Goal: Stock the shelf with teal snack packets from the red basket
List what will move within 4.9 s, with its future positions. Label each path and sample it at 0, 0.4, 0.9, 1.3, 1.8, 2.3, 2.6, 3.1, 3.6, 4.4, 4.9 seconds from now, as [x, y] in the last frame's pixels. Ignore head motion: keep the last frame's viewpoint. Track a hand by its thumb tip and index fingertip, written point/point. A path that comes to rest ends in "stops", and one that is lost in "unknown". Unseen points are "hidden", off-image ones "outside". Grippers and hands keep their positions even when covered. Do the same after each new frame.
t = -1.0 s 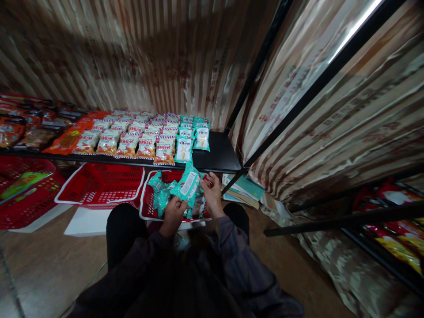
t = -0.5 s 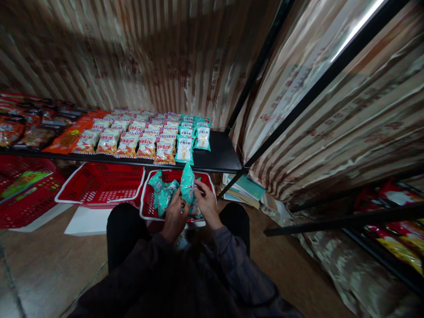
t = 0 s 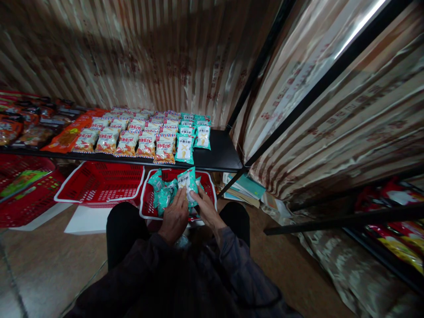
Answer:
teal snack packet: [187, 185] [191, 188] [193, 189] [194, 188] [197, 191] [203, 182] [207, 172] [208, 160] [209, 152] [208, 144] [211, 142]
left hand: [184, 207]/[190, 198] [187, 208]/[191, 208] [185, 190]/[184, 190] [193, 186]/[192, 187] [196, 189]/[193, 187] [201, 181]/[199, 179] [204, 171]/[201, 170] [201, 161]/[198, 160] [205, 157]/[199, 151] [206, 153]/[203, 145] [207, 156]/[202, 144]
right hand: [191, 192]/[189, 183] [196, 194]/[194, 187] [201, 193]/[195, 189] [199, 197]/[197, 192] [201, 193]/[199, 190] [207, 184]/[205, 181] [211, 174]/[209, 171] [212, 161]/[210, 160] [211, 153]/[210, 153] [212, 143]/[210, 144] [214, 142]/[212, 143]

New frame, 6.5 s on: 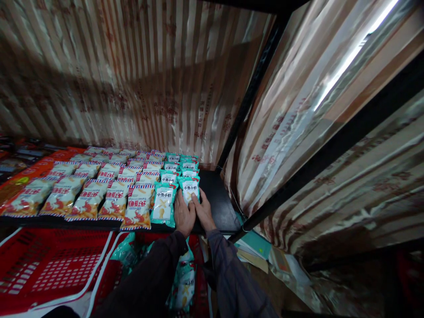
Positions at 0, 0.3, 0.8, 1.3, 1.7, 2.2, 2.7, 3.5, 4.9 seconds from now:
right hand: [193, 196]/[197, 187] [194, 196]/[197, 188] [194, 184]/[200, 177] [198, 179]/[199, 175] [202, 173]/[195, 172] [205, 172]/[196, 171] [204, 169]/[194, 170] [203, 168]/[195, 167] [205, 173]/[199, 171]

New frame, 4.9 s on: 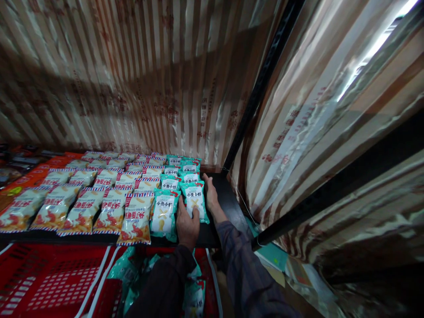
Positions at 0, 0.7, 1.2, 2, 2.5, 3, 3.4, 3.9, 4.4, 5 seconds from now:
left hand: [193, 207]/[181, 197] [192, 207]/[184, 195] [192, 208]/[183, 196] [192, 208]/[183, 196] [192, 207]/[182, 196] [194, 205]/[183, 194] [194, 198]/[181, 190] [194, 196]/[179, 188] [192, 205]/[183, 194] [191, 214]/[185, 199]
right hand: [211, 178]/[203, 174] [205, 187]/[197, 187] [201, 189]/[198, 185] [197, 194]/[200, 186] [197, 194]/[196, 189] [197, 194]/[197, 190] [197, 195]/[196, 191] [197, 195]/[195, 190] [198, 194]/[197, 190] [198, 195]/[200, 189]

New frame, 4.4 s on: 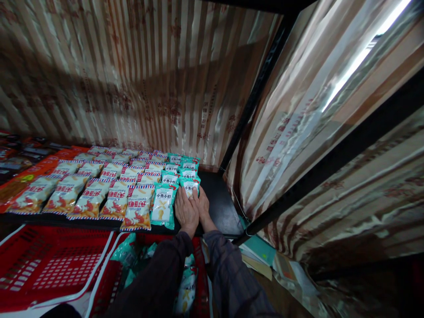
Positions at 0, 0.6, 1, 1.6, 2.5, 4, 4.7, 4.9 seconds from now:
teal snack packet: [190, 193] [190, 193] [190, 193] [189, 193] [188, 196] [184, 212] stops
teal snack packet: [187, 288] [187, 288] [187, 288] [187, 288] [187, 288] [171, 279] [165, 274] [164, 273]
left hand: [190, 198]/[182, 188] [188, 205]/[184, 192] [188, 205]/[184, 193] [189, 204]/[184, 192] [189, 211]/[187, 197] [167, 289]/[166, 280] [155, 287]/[155, 278] [155, 287]/[155, 278]
right hand: [195, 189]/[194, 186] [196, 189]/[197, 185] [196, 191]/[195, 186] [195, 192]/[198, 186] [201, 207]/[201, 197] [174, 259]/[174, 260] [173, 261]/[175, 252] [174, 257]/[177, 252]

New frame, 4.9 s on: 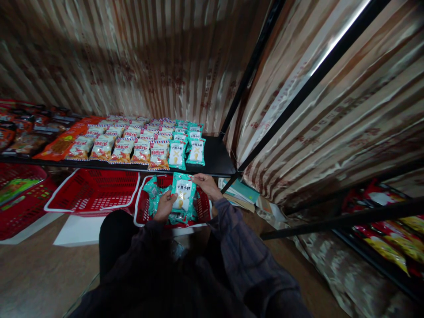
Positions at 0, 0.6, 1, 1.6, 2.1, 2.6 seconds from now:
teal snack packet: [183, 193] [179, 182] [177, 179] [181, 178] [183, 177] [180, 182]
left hand: [180, 193]/[178, 193] [176, 184]/[176, 184] [174, 181]/[173, 182] [175, 182]/[176, 181] [181, 191]/[179, 184] [173, 183]/[166, 175]
right hand: [191, 179]/[191, 179] [191, 179]/[188, 179] [186, 194]/[184, 189] [187, 193]/[187, 188] [189, 193]/[189, 188] [189, 198]/[188, 192]

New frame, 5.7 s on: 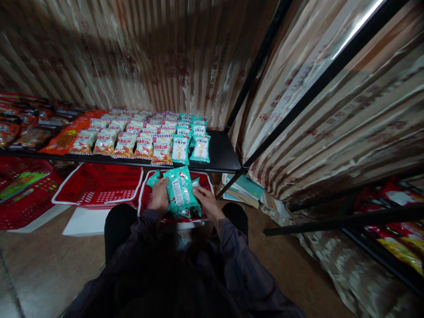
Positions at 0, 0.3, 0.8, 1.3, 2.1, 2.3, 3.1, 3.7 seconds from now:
teal snack packet: [180, 188] [181, 187] [186, 178] [184, 177] [186, 178] [186, 180] [190, 181] [190, 182]
left hand: [171, 176]/[170, 178] [170, 177]/[169, 179] [183, 190]/[182, 186] [183, 188]/[181, 184] [187, 197]/[182, 183] [188, 198]/[184, 183] [189, 202]/[188, 191] [184, 195]/[179, 191]
right hand: [192, 189]/[190, 190] [193, 189]/[193, 190] [197, 183]/[197, 182] [192, 189]/[193, 184] [195, 194]/[189, 181] [195, 195]/[189, 182] [196, 190]/[194, 186] [194, 192]/[194, 184]

